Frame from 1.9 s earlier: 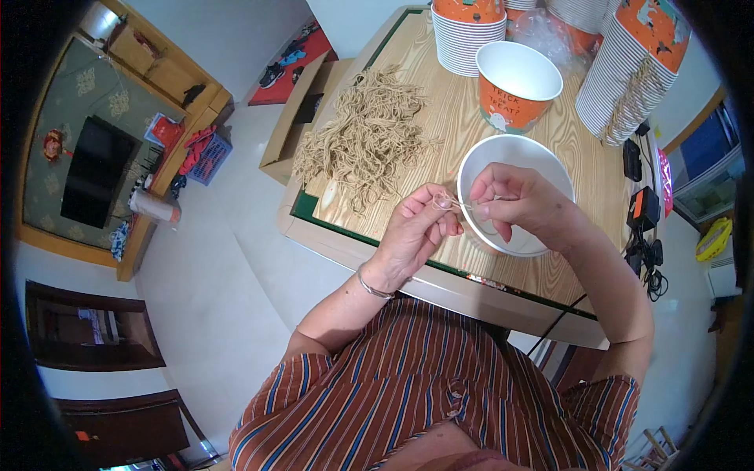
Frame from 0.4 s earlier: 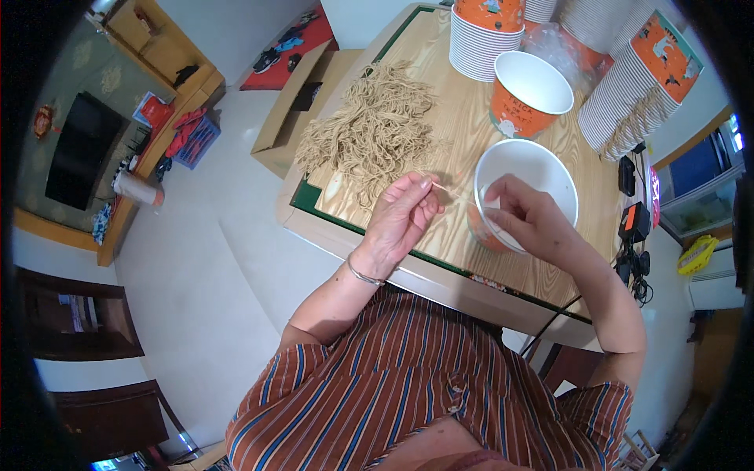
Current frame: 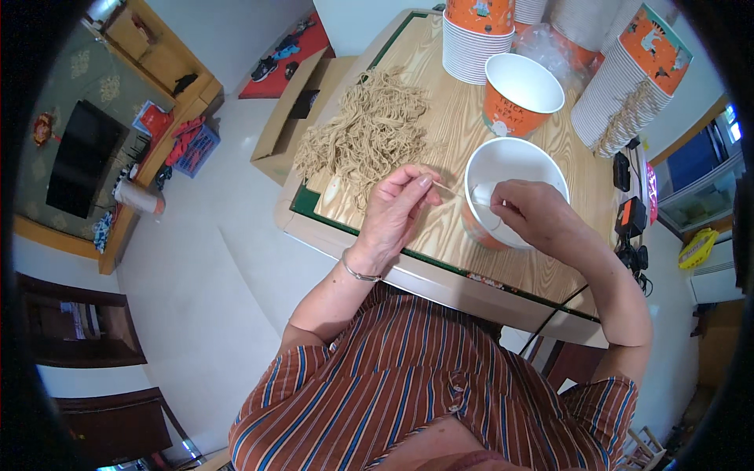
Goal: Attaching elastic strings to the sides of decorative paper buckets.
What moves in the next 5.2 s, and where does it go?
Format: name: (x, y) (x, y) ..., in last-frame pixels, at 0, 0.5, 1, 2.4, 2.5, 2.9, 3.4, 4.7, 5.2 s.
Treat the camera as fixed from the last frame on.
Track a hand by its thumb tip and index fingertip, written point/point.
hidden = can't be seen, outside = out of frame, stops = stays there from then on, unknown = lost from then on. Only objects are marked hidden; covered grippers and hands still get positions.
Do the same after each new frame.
tan elastic string: (456, 194) (468, 189) (474, 184) (488, 212) (492, 210) (503, 213) hidden (481, 217) (475, 217)
left hand: (422, 178)/(432, 176) (449, 179)/(457, 176) (469, 171)/(477, 173) (476, 229)/(495, 220) (476, 231)/(496, 223) (479, 237)/(492, 227) (485, 230)/(491, 224) (476, 222)/(481, 243) (458, 225)/(466, 228)
right hand: (498, 206)/(502, 207) (489, 204)/(493, 200) (479, 211)/(478, 199) (486, 204)/(495, 212) (487, 204)/(498, 211) (487, 203)/(503, 210) (484, 204)/(499, 210) (475, 201)/(488, 220) (476, 203)/(487, 221)

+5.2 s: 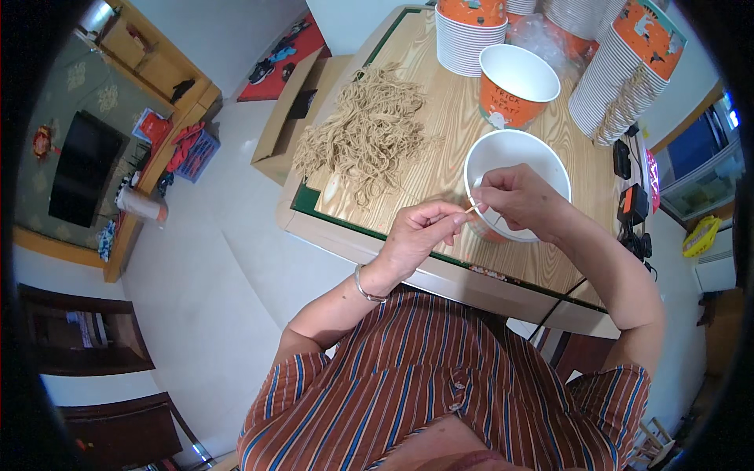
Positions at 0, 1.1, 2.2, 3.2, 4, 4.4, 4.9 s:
left hand: (457, 217)/(466, 219) (450, 221)/(452, 217) (448, 203)/(461, 229) (451, 212)/(456, 198) (457, 206)/(461, 202) (451, 208)/(458, 202) (451, 203)/(453, 197)
right hand: (474, 194)/(486, 211) (477, 196)/(484, 206) (474, 194)/(477, 204) (474, 202)/(474, 200) (473, 197)/(476, 193) (473, 198)/(480, 192) (470, 201)/(474, 198)

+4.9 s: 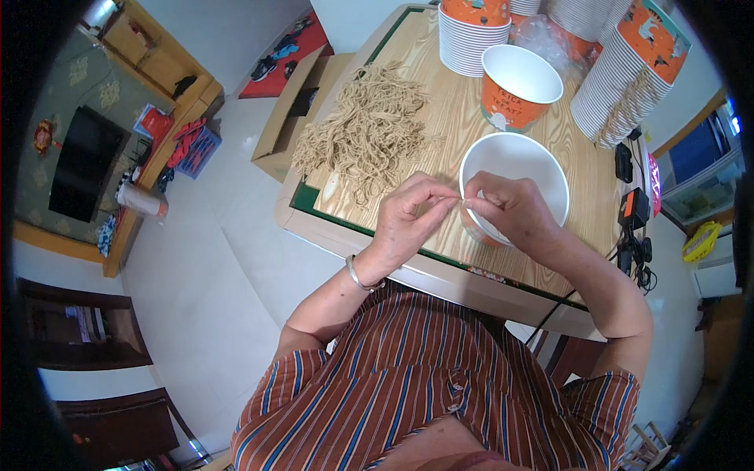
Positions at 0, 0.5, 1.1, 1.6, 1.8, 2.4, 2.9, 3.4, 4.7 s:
left hand: (451, 203)/(453, 198) (457, 202)/(453, 198) (462, 205)/(460, 195) (459, 210)/(456, 199) (458, 207)/(456, 199) (459, 203)/(455, 202) (457, 207)/(457, 198) (462, 214)/(462, 200) (454, 206)/(456, 203)

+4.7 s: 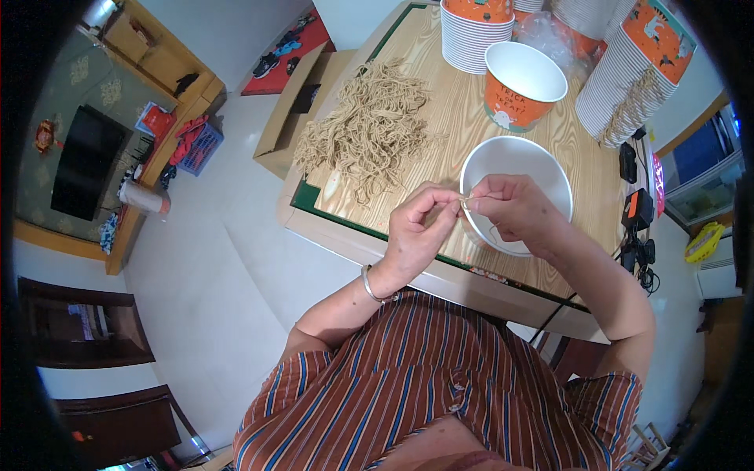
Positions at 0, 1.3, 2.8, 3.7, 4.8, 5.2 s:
left hand: (456, 206)/(459, 203) (449, 202)/(456, 199) (455, 205)/(459, 201) (455, 218)/(455, 206) stops

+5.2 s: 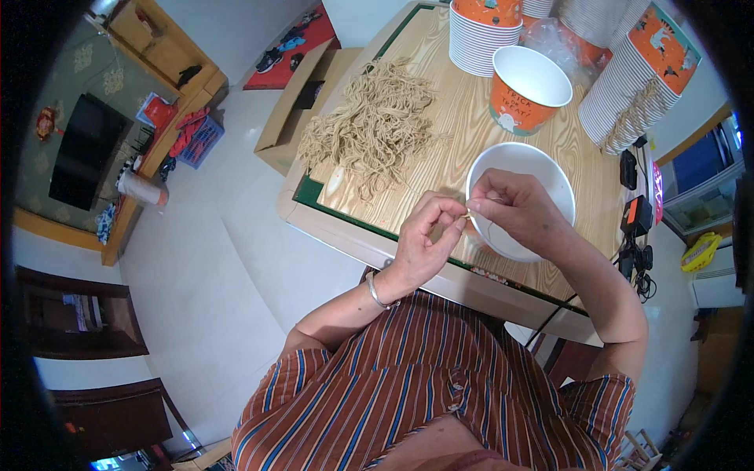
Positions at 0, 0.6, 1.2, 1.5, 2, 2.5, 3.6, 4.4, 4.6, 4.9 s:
tan elastic string: (468, 214) (467, 211) (464, 213) (463, 212) (460, 214) (464, 214) (504, 209) (547, 183) (568, 162) (584, 150)
left hand: (460, 221)/(457, 211) (464, 223)/(462, 219) (457, 225)/(457, 222) (456, 225)/(456, 222) (456, 225)/(455, 207) (460, 215)/(460, 208) (458, 202)/(471, 185) (517, 267)/(537, 246) (527, 269)/(546, 248) (544, 278)/(560, 257)
right hand: (474, 205)/(481, 207) (468, 206)/(475, 206) (470, 206)/(478, 205) (463, 206)/(475, 206) (462, 202)/(475, 200) (472, 203)/(480, 197) (539, 199)/(548, 188) (540, 125)/(529, 122) (560, 60)/(539, 60) outside/(520, 8)

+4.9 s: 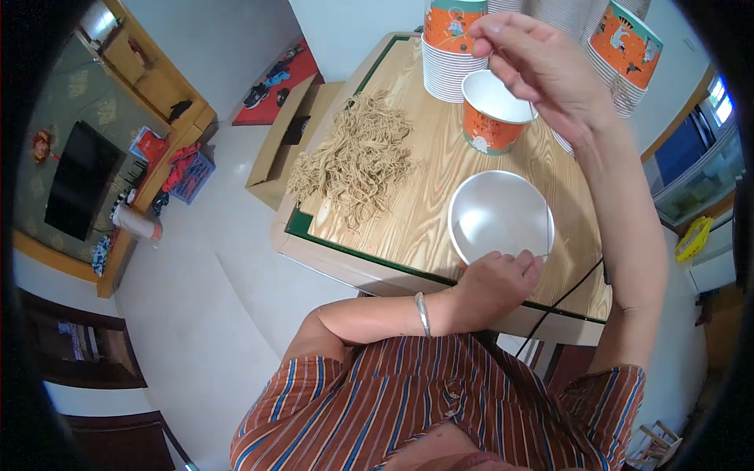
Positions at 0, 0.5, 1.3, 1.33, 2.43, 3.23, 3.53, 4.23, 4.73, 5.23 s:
tan elastic string: (537, 159) (524, 222) (473, 221) (473, 219) (477, 227) (474, 225) (473, 224) (470, 218) (467, 209) (467, 211)
left hand: (523, 283)/(536, 262) (458, 179)/(470, 150) (466, 199)/(466, 193) (468, 199)/(468, 193) (447, 189)/(452, 188) (450, 198)/(456, 193) (450, 201)/(455, 194) stops
right hand: (486, 31)/(470, 42) (505, 170)/(494, 175) (497, 206)/(491, 178) (491, 210)/(485, 182) (477, 207)/(478, 214) (473, 206)/(472, 217) (471, 205)/(469, 216) (468, 209)/(467, 216) (471, 207)/(474, 220) (470, 204)/(474, 221)

